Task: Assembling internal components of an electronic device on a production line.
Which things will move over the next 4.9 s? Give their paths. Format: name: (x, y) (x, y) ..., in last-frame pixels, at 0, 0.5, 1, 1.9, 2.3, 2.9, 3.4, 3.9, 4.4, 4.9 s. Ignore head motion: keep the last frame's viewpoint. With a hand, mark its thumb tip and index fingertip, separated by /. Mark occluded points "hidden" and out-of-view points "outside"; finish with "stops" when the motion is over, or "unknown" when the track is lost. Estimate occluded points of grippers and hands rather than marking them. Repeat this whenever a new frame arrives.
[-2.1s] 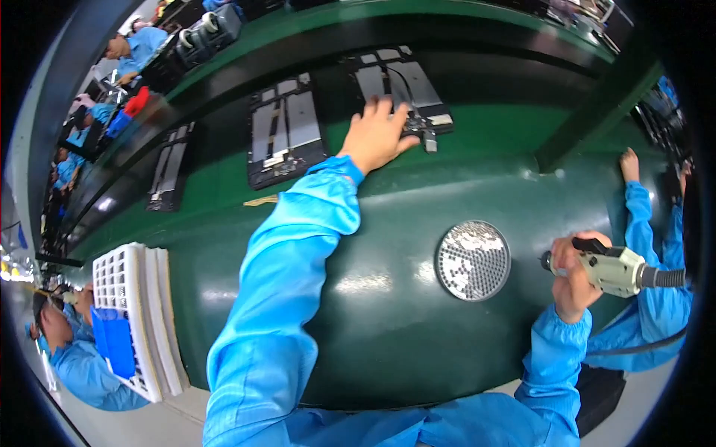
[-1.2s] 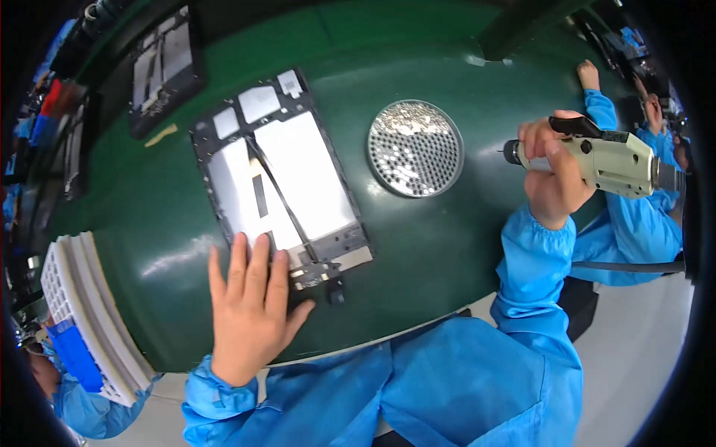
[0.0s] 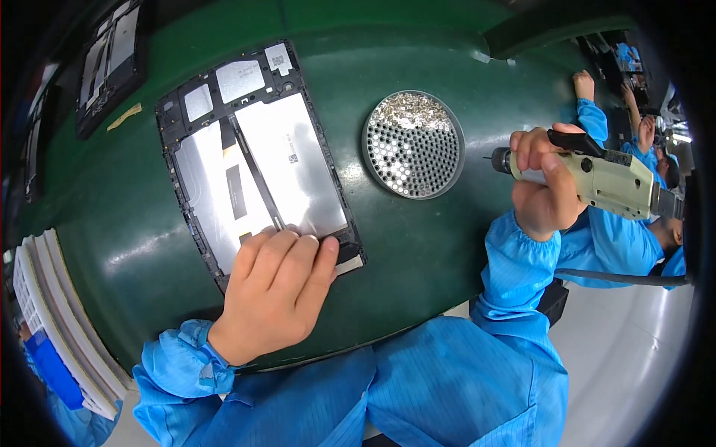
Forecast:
black tablet chassis with silver panels: (257, 173) (254, 169) (254, 159) (249, 151) (246, 156) (240, 159) (238, 162) (240, 162) (239, 158) (233, 160)
cream electric screwdriver: (599, 181) (595, 177) (578, 223) (552, 211) (552, 214) (498, 328) (485, 333) (570, 243) (558, 220) (582, 283)
left hand: (323, 276)/(324, 243) (327, 280)/(323, 255) (331, 277)/(333, 257) (325, 273)/(347, 253) (327, 273)/(347, 251) (333, 271)/(346, 250) (335, 273)/(348, 249) (329, 274)/(347, 252) (329, 271)/(348, 250) (316, 282)/(326, 265)
right hand: (552, 163)/(561, 121) (550, 163)/(557, 118) (511, 218)/(539, 161) (477, 213)/(493, 153) (473, 207)/(499, 159) (409, 323)/(438, 274) (395, 315)/(414, 271) (494, 239)/(522, 176) (476, 212)/(502, 162) (516, 279)/(559, 205)

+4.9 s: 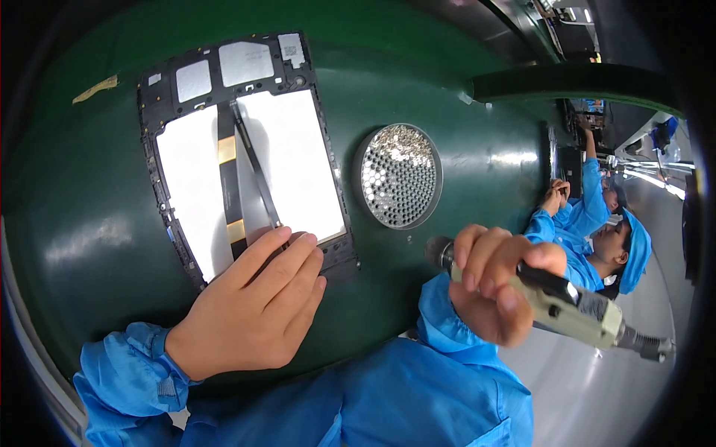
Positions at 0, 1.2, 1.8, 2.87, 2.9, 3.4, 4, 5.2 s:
black tablet chassis with silver panels: (244, 165) (202, 182) (315, 187) hidden hidden hidden hidden hidden
cream electric screwdriver: (559, 304) (488, 369) (558, 230) (516, 184) (518, 184) (493, 175) (487, 169) (474, 173)
left hand: (300, 301)/(312, 284) (303, 305)/(309, 277) (298, 294)/(299, 285) (236, 71)/(238, 55) (242, 75)/(241, 63) (221, 98)/(223, 95) (236, 88)/(236, 89) (262, 110)/(252, 123)
right hand: (508, 301)/(545, 250) (385, 355)/(411, 322) (513, 209)/(534, 179) (486, 170)/(502, 154) (485, 169)/(502, 153) (464, 170)/(485, 149) (459, 169)/(480, 144) (440, 187)/(464, 144)

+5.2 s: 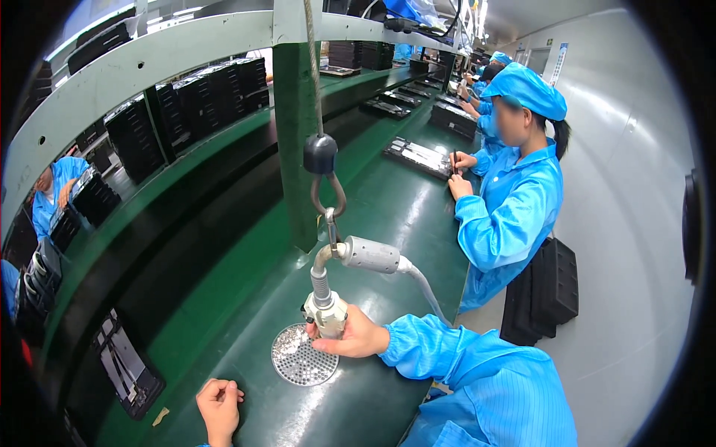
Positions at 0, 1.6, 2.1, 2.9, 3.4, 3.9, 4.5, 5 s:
right hand: (314, 347)/(304, 309) (315, 342)/(305, 312) (315, 341)/(306, 315) (316, 343)/(306, 317) (316, 343)/(306, 317) (316, 343)/(307, 317) (320, 343)/(309, 317) (363, 351)/(349, 285)

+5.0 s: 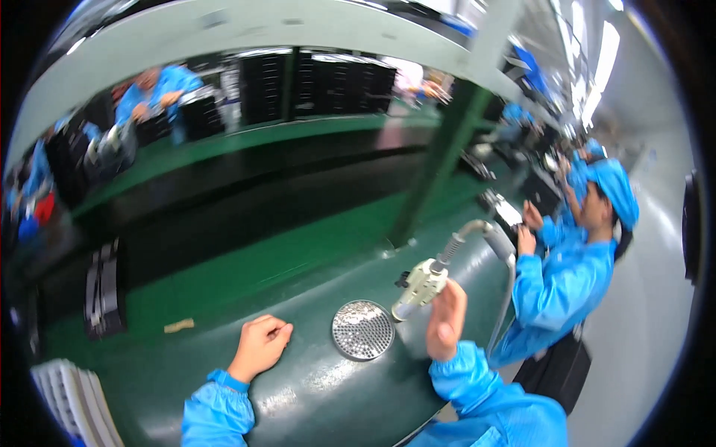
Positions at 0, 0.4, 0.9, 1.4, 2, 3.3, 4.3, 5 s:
cream electric screwdriver: (423, 285) (415, 269) stops
left hand: (290, 326)/(287, 329) (307, 326)/(302, 327) (299, 337)/(292, 336) (295, 321)/(292, 322) (304, 326)/(300, 326) outside outside outside
right hand: (439, 330)/(446, 276) outside/(638, 370) unknown

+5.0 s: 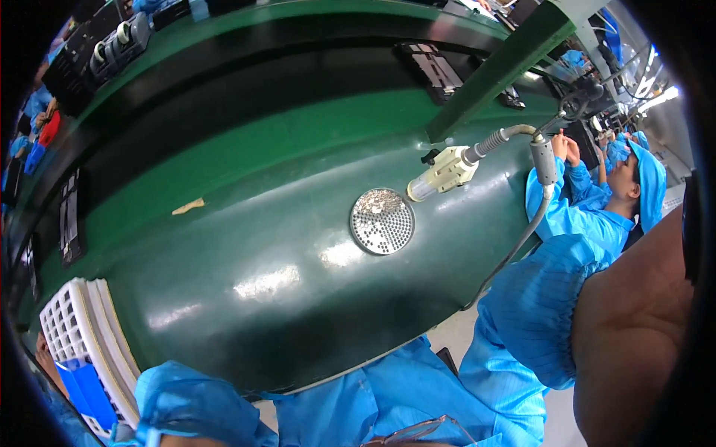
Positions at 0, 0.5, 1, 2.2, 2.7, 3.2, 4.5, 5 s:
black tablet chassis with silver panels: (432, 72) (432, 72) (432, 72) (432, 72) (432, 72) (432, 72) (380, 78) (360, 92)
cream electric screwdriver: (447, 171) (447, 171) (447, 171) (447, 171) (447, 171) (447, 171) (483, 186) (484, 184)
left hand: (250, 386)/(264, 363) (268, 344)/(273, 326) (281, 329)/(289, 315) (248, 288)/(251, 281) (279, 276)/(281, 273) (312, 284)/(305, 260) (379, 124)/(373, 95) (347, 121)/(366, 94)

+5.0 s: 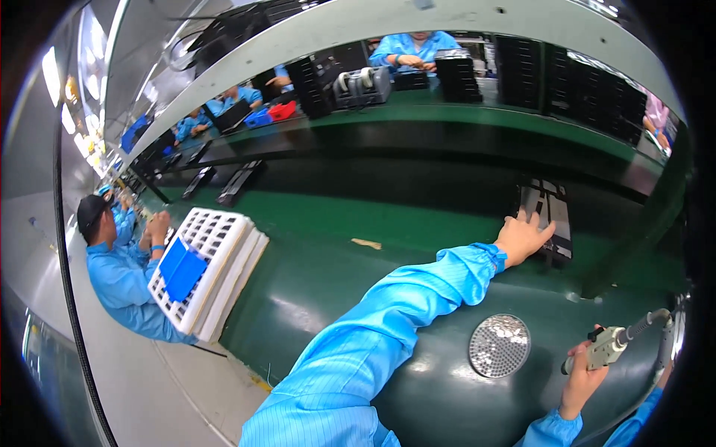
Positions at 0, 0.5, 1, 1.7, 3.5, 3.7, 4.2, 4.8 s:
black tablet chassis with silver panels: (544, 218) (363, 291) (386, 293) (401, 297) (421, 302) (420, 301) (423, 304) hidden
cream electric screwdriver: (604, 348) (613, 346) (608, 354) (592, 347) (542, 364) (533, 366) stops
left hand: (527, 242)/(549, 222) (384, 331)/(400, 310) (375, 360)/(395, 336) (390, 372)/(403, 369) (421, 381)/(444, 372) (422, 380)/(442, 373) (425, 380)/(440, 377) unknown
right hand: (581, 348)/(597, 327) (589, 346)/(605, 324) (581, 353)/(598, 333) (560, 346)/(579, 319) (513, 362)/(535, 337) (504, 368)/(525, 343) (502, 371)/(522, 347) (502, 370)/(519, 348)

